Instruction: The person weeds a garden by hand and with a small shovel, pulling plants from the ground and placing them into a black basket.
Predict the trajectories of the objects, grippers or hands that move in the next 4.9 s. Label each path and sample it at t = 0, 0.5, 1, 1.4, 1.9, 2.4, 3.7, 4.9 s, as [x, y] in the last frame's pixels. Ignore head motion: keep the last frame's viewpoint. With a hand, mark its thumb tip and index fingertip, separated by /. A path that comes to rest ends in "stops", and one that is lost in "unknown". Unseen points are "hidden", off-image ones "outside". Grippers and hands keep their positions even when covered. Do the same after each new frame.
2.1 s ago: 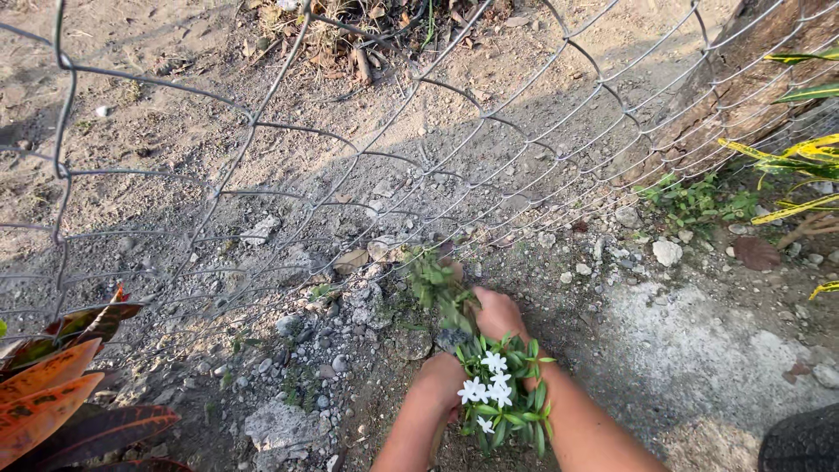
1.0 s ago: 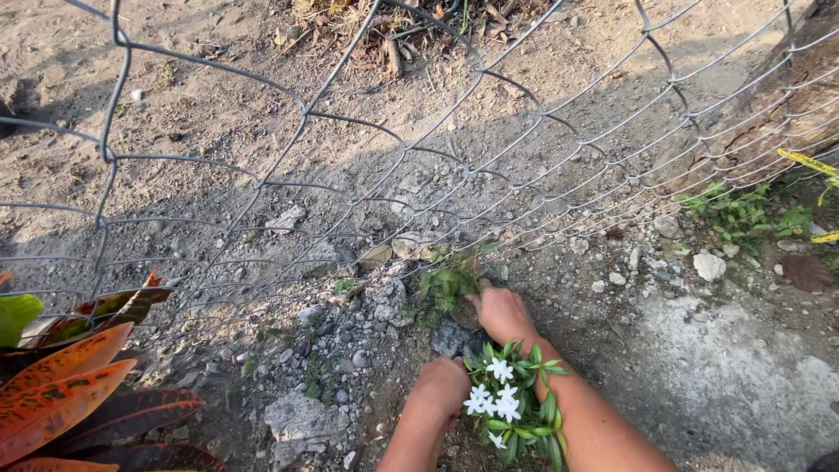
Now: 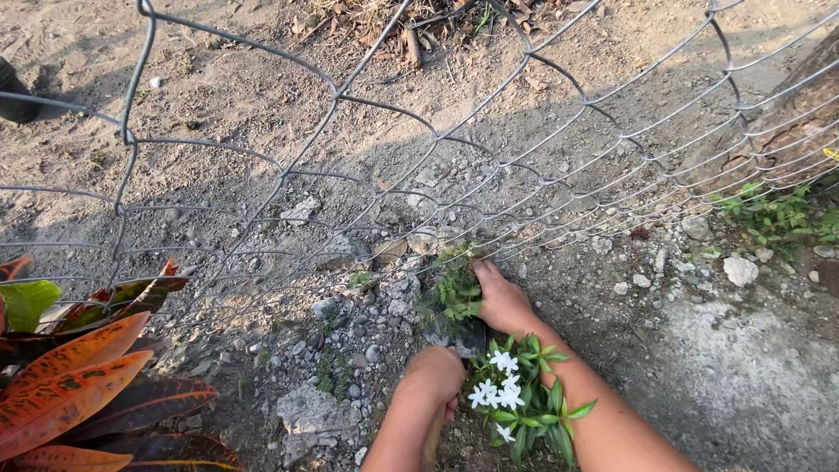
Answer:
small dark shovel with wooden handle: [454, 341] [454, 341] [442, 350] [409, 357] [425, 351] [433, 355] [406, 364] [409, 383]
bunch of green weeds: [454, 286] [444, 294] [511, 270] [508, 254] [430, 292] [446, 290] [512, 261] [562, 270]
left hand: [451, 365]/[456, 392] [458, 354]/[460, 386] [435, 369]/[441, 397] [405, 375]/[410, 404] [424, 367]/[430, 409] [427, 365]/[426, 394] [389, 379]/[383, 409] [387, 396]/[377, 425]
right hand: [467, 309]/[480, 263] [476, 301]/[475, 288] [490, 295]/[507, 302] [490, 265]/[484, 264] [429, 314]/[448, 280] [450, 306]/[452, 296] [491, 285]/[486, 290] [557, 288]/[566, 299]

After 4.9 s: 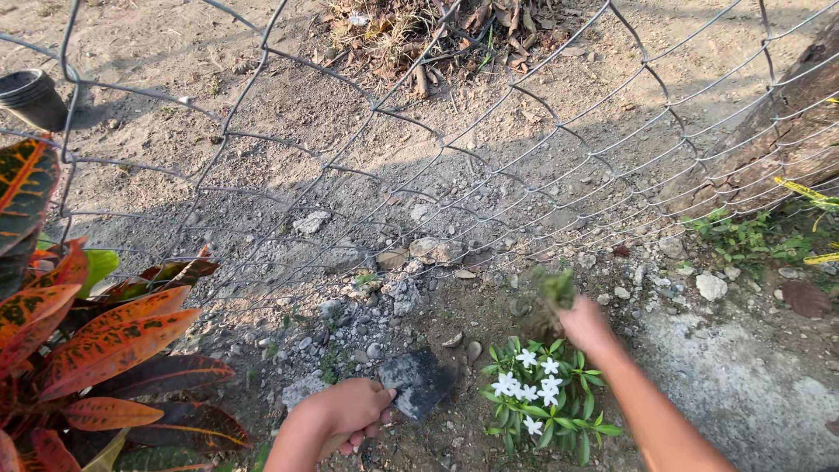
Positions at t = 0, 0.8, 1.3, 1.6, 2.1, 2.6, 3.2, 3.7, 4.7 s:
small dark shovel with wooden handle: [413, 383] [485, 311] [562, 339] [570, 331] [595, 321] [595, 307] [622, 309] [624, 314] [590, 316]
bunch of green weeds: [556, 288] [622, 293] [670, 311] [668, 300] [629, 279] [716, 261] [635, 271] [668, 255] [638, 367]
left hand: [393, 394]/[382, 421] [472, 323]/[459, 352] [527, 355]/[545, 351] [554, 334]/[534, 344] [589, 322]/[576, 348] [583, 309]/[570, 335] [620, 312]/[612, 345] [625, 304]/[612, 336] [582, 325]/[550, 339]
right hand: [550, 305]/[559, 316] [612, 310]/[617, 314] [659, 332]/[668, 329] [659, 322]/[671, 318] [619, 296]/[662, 273] [695, 264]/[680, 268] [632, 293]/[661, 252] [643, 280]/[652, 269] [664, 391]/[661, 346]

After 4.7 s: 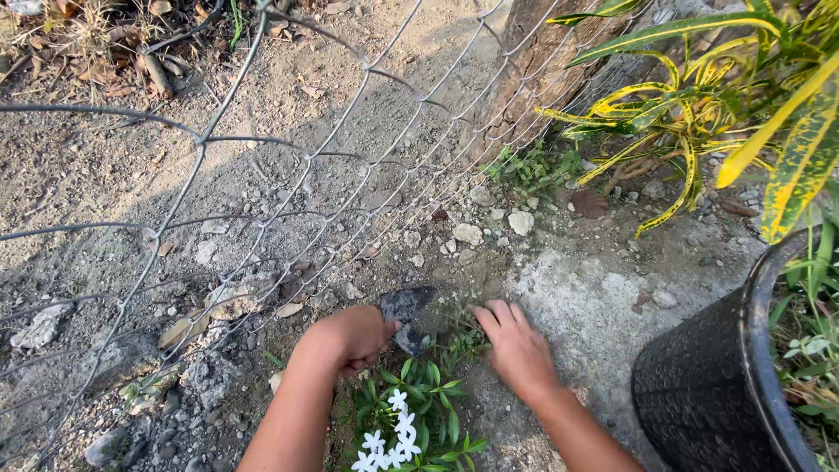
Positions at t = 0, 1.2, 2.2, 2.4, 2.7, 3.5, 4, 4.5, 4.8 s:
small dark shovel with wooden handle: [404, 312] [489, 241] [455, 251] [462, 246] [464, 246] [461, 249] [460, 249] [461, 250] [460, 258]
bunch of green weeds: [464, 341] [500, 175] [520, 172] [508, 168] [497, 171] [512, 176] [512, 159] [477, 190] [543, 195]
left hand: [398, 325]/[369, 354] [492, 279]/[485, 296] [452, 277]/[445, 281] [461, 272]/[450, 278] [465, 269]/[455, 274] [458, 277]/[451, 279] [459, 270]/[447, 277] stops
right hand: [490, 355]/[478, 311] [488, 210]/[514, 175] [510, 188]/[518, 199] [486, 188]/[503, 191] [473, 195]/[493, 200] [502, 188]/[538, 173] [502, 177]/[517, 180] [476, 216]/[485, 221] [523, 215]/[535, 212]

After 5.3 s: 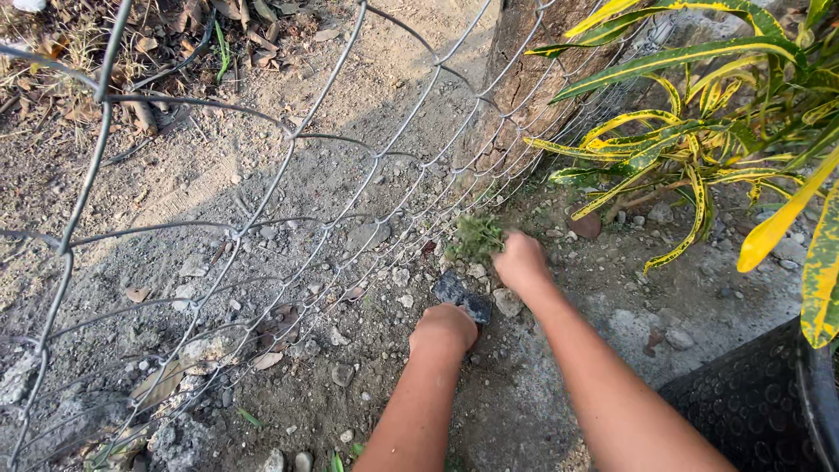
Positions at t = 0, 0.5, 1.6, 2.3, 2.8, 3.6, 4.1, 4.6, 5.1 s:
small dark shovel with wooden handle: [460, 298] [459, 300] [361, 357] outside outside outside outside outside outside
bunch of green weeds: [477, 239] [471, 240] [404, 296] [190, 450] outside outside outside outside outside
large flat gray rock: hidden hidden outside outside outside outside outside [239, 437] [239, 437]
left hand: [464, 309]/[451, 316] [459, 309]/[449, 320] [348, 394]/[342, 383] outside outside outside outside outside outside
right hand: [497, 258]/[495, 240] [493, 259]/[491, 252] [436, 320]/[435, 292] outside/[241, 464] outside outside outside outside outside

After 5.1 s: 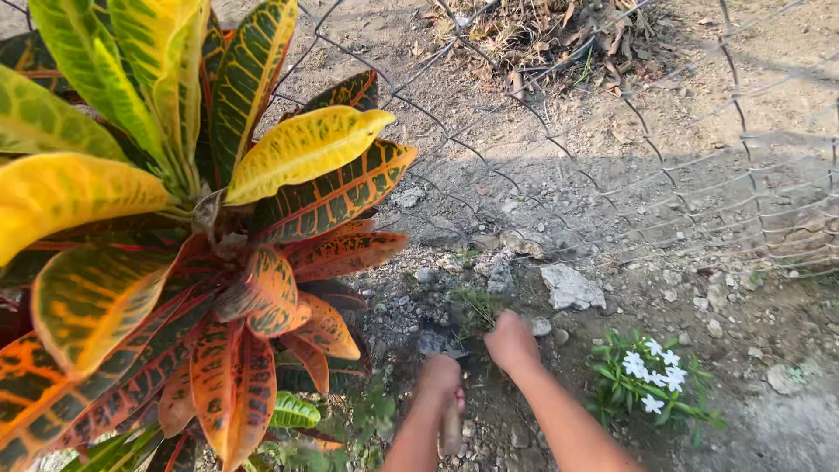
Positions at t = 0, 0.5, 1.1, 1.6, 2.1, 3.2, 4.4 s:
small dark shovel with wooden handle: [442, 345] [440, 340] [433, 340] [419, 355] [397, 360] [390, 389] [426, 347]
bunch of green weeds: [477, 309] [420, 294] [435, 289] [469, 269] [402, 297] [380, 298] [479, 249]
left hand: [451, 369]/[457, 373] [447, 350]/[455, 374] [441, 350]/[450, 373] [420, 376]/[425, 396] [391, 382]/[399, 399] [390, 374]/[395, 385] [427, 373]/[419, 385]
right hand: [487, 331]/[497, 318] [428, 320]/[430, 271] [435, 309]/[446, 306] [464, 292]/[477, 286] [434, 301]/[410, 275] [401, 311]/[388, 288] [490, 277]/[493, 278]

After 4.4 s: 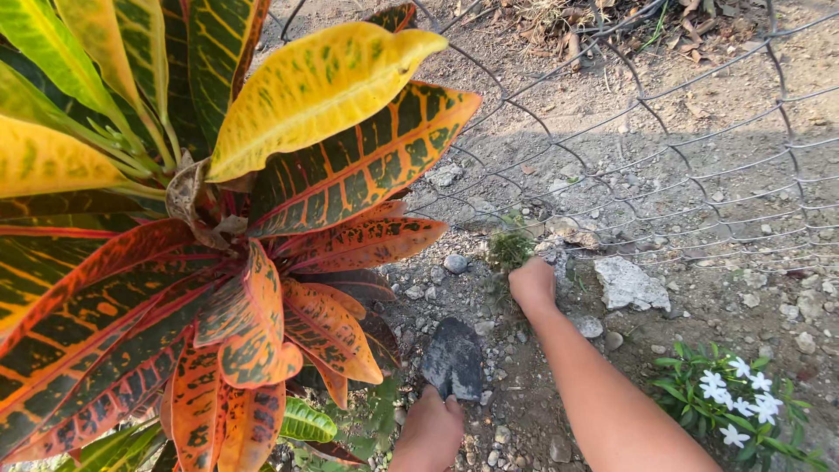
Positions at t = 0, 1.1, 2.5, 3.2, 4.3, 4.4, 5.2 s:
small dark shovel with wooden handle: [451, 359] [462, 386] [350, 468] outside outside outside outside
bunch of green weeds: [510, 245] [498, 370] [378, 427] [476, 391] [443, 427] [488, 407] outside
left hand: [452, 390]/[442, 401] [463, 425]/[459, 438] outside outside outside outside outside
right hand: [522, 276]/[525, 277] [532, 380]/[522, 360] [412, 431]/[383, 385] [472, 423]/[474, 409] [436, 450]/[424, 449] [467, 444]/[458, 436] outside

